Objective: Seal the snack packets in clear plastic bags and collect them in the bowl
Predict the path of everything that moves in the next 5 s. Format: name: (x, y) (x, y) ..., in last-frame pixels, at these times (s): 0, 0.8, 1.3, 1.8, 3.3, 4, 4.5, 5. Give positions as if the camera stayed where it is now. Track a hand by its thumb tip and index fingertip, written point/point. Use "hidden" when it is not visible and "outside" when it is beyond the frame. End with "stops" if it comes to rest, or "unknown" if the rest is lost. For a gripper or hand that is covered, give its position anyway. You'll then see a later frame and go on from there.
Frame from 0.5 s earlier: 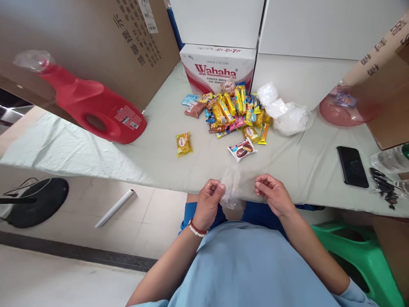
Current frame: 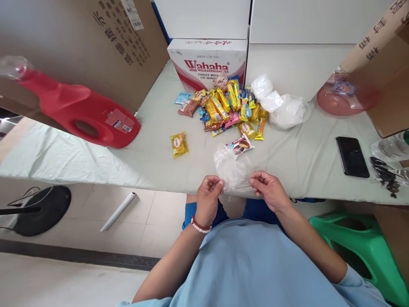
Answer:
clear plastic bag: (233, 169) (261, 180) (274, 182) (248, 184) (248, 175) (251, 172) (245, 174) (240, 176)
left hand: (224, 182)/(218, 182) (208, 174)/(205, 178) (242, 175)/(240, 178) (226, 174)/(222, 176) (224, 203)/(226, 203) (223, 171)/(225, 156) stops
right hand: (247, 181)/(249, 181) (290, 172)/(290, 173) (312, 173)/(311, 172) (269, 176)/(272, 162) (269, 158)/(272, 162) (271, 128)/(272, 129) (250, 104)/(254, 107) (231, 103)/(240, 99)

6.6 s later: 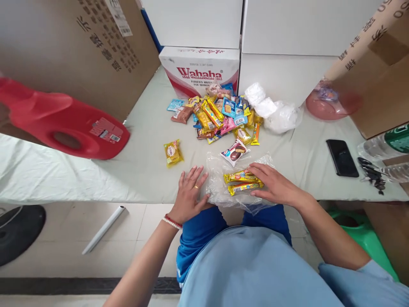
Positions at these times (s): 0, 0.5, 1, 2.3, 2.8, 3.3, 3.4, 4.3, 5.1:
clear plastic bag: (238, 182) (248, 183) (251, 180) (246, 180) (250, 180) (240, 178) (233, 181) (251, 190) (230, 180)
bunch of yellow snack bars: (243, 182) (244, 181) (244, 181) (244, 181) (244, 181) (241, 180) (235, 183) (240, 185) (230, 181)
left hand: (208, 193)/(208, 172) (219, 199)/(217, 200) (231, 193)/(229, 182) (231, 209)/(243, 206) (237, 184)/(233, 170) (224, 169)/(215, 160) (223, 171)/(218, 163) (244, 194)/(245, 183) (227, 181)/(219, 173)
right hand: (252, 194)/(245, 170) (271, 197)/(261, 196) (277, 195)/(265, 195) (242, 165)/(236, 152) (240, 158)/(238, 160) (237, 169)/(235, 172) (235, 182)/(232, 184) (263, 181)/(263, 176) (239, 178)/(236, 175)

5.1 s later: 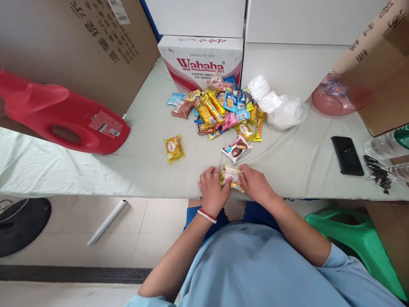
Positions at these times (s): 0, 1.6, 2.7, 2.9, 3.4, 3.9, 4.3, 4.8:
clear plastic bag: (231, 177) hidden (322, 111) stops
bunch of yellow snack bars: (231, 177) hidden (321, 113) stops
clear plastic bag: (269, 101) (269, 101) (241, 179) (249, 178) (257, 181) (247, 183) (246, 181) (253, 187)
folded clear plastic bag: hidden hidden (238, 185) (240, 193) (215, 169) (220, 171) stops
left hand: (228, 177)/(220, 169) (223, 183)/(228, 175) (241, 187)/(236, 177) (239, 185)/(236, 184) (234, 170)/(235, 170) (247, 188)/(243, 186) (224, 182)/(222, 181) (222, 193)/(221, 190)

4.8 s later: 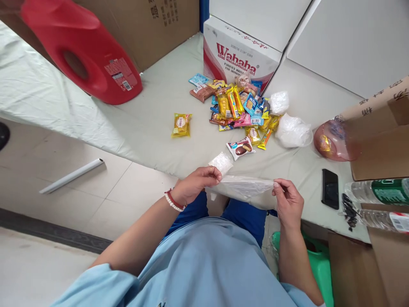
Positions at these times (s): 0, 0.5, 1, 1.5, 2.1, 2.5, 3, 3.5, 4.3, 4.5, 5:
clear plastic bag: (246, 188) (243, 189) (242, 199) (230, 206) (250, 190) (259, 172) (251, 178) (257, 186) (257, 188) (260, 185) (255, 187)
left hand: (219, 182)/(218, 179) (226, 175)/(223, 176) (236, 185)/(232, 187) (242, 186)/(237, 187) (228, 190)/(225, 190) (224, 182)/(223, 183) (236, 175)/(231, 170) (250, 176)/(239, 178) (233, 181)/(249, 177) (234, 185)/(239, 187) (219, 178)/(222, 183)
right hand: (274, 184)/(273, 181) (275, 186)/(268, 182) (251, 196)/(247, 193) (246, 195)/(242, 180) (278, 183)/(278, 181) (283, 187)/(282, 185) (272, 190)/(269, 188) (274, 185)/(279, 176) (274, 178)/(274, 184) (283, 181)/(282, 186) (288, 175)/(287, 180)

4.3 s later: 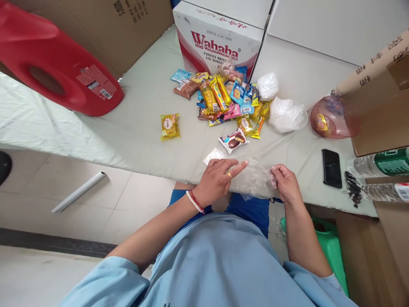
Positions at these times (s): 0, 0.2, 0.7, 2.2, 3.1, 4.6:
clear plastic bag: (254, 178) (257, 175) (253, 178) (253, 173) (263, 171) (255, 175)
left hand: (228, 175)/(244, 169) (230, 178)/(237, 180) (215, 174)/(218, 178) (217, 179)/(222, 181) (249, 173)/(250, 163) (245, 179)/(244, 162)
right hand: (271, 166)/(272, 172) (279, 168)/(280, 173) (286, 161)/(285, 166) (257, 144)/(262, 149) (245, 200)/(237, 196) (230, 106)/(236, 103)

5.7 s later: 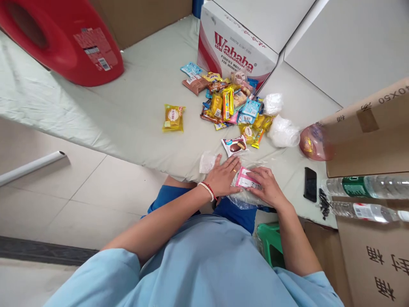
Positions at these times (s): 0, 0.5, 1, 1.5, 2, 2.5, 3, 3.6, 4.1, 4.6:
clear plastic bag: (249, 188) (252, 183) (247, 185) (251, 185) (249, 185) (248, 187) (249, 185) (248, 181) (255, 171) (252, 170)
pink snack packet: (234, 119) (234, 119) (234, 119) (262, 166) (250, 173) (246, 175) (244, 172) (250, 172) stops
left hand: (243, 188)/(243, 164) (243, 189)/(241, 163) (243, 190)/(242, 163) (243, 190)/(242, 162) (242, 189)/(241, 161) (242, 189)/(241, 161) (241, 188)/(240, 158) (220, 196)/(235, 192) (229, 168)/(223, 173) (239, 183)/(251, 179)
right hand: (248, 187)/(245, 173) (252, 156)/(250, 153) (233, 120)/(239, 122) (276, 175)/(273, 171) (249, 183)/(252, 165) (250, 187)/(246, 168) (248, 182)/(243, 163) (265, 205)/(259, 196) (277, 180)/(272, 181) (264, 175)/(264, 177)

